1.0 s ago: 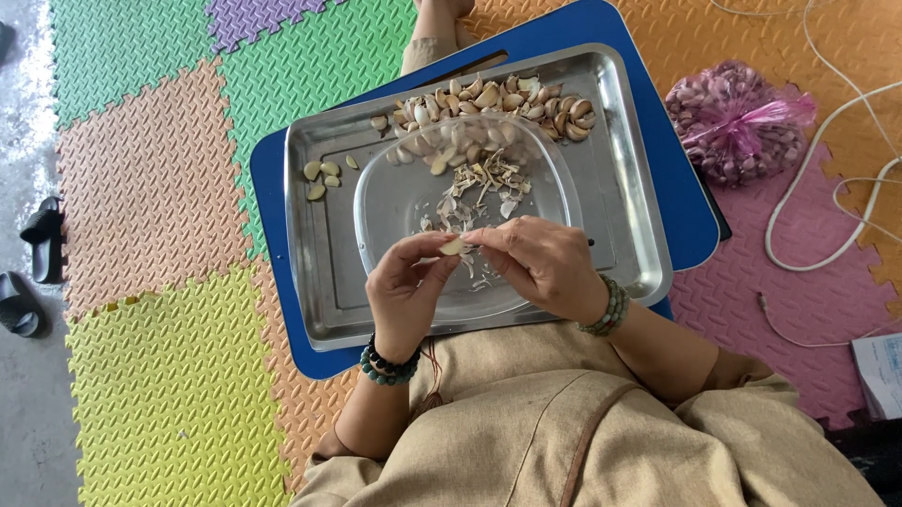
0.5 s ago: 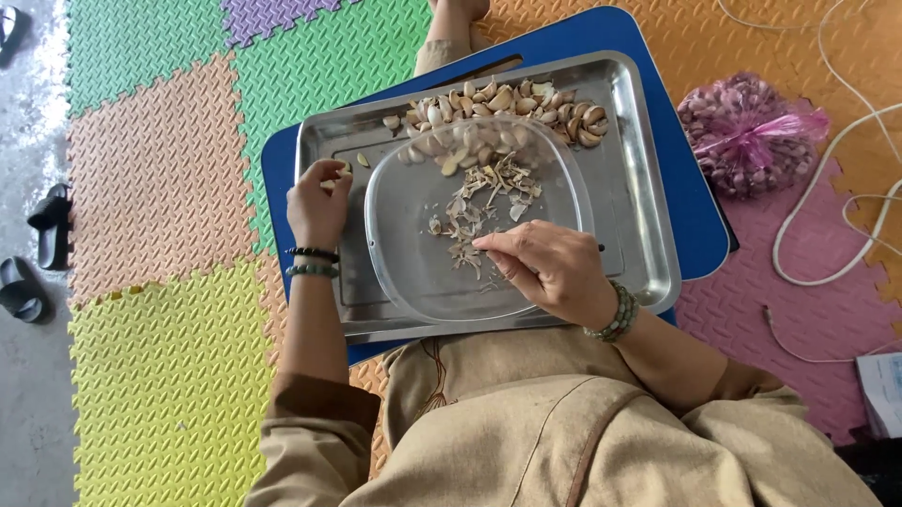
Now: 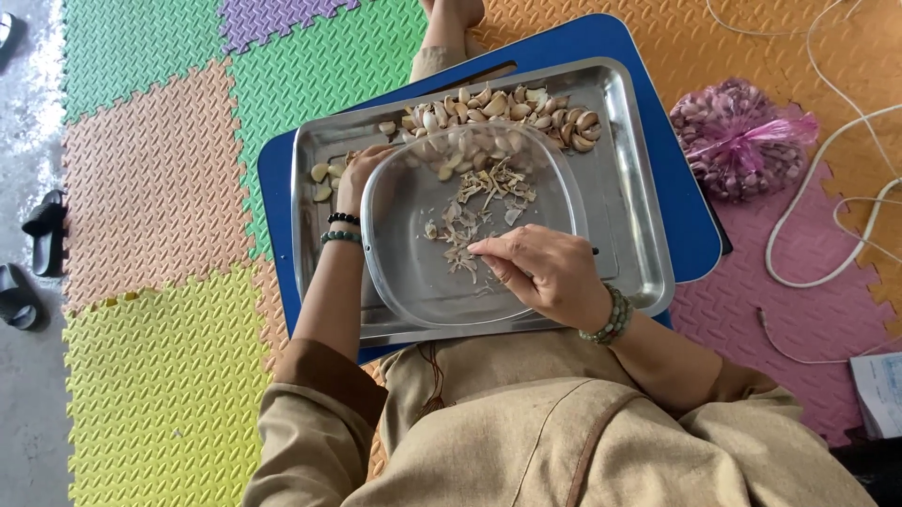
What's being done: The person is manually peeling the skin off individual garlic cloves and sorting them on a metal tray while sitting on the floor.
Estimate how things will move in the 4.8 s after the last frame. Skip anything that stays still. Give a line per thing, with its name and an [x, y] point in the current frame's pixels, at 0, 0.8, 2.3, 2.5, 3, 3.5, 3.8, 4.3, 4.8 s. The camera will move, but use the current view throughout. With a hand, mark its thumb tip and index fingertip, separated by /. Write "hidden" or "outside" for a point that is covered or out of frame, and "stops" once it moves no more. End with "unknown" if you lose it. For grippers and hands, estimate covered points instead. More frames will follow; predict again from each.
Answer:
garlic clove with papery skin: hidden [444, 240] [479, 255] [482, 250] [463, 239] [455, 240] [462, 243] [469, 252] [468, 250]
left hand: [397, 165]/[401, 153] [452, 248]/[439, 233] [490, 266]/[473, 247] [485, 259]/[477, 240] [464, 247]/[458, 230] [460, 246]/[453, 230] [467, 249]/[459, 232] [478, 258]/[469, 235] [476, 256]/[466, 236]
right hand: [491, 258]/[477, 255] [496, 247]/[477, 230] [487, 246]/[477, 243] [493, 243]/[486, 238] [496, 248]/[487, 233] [494, 248]/[478, 242] [492, 250]/[481, 236] [489, 249]/[478, 246] [488, 250]/[476, 241]

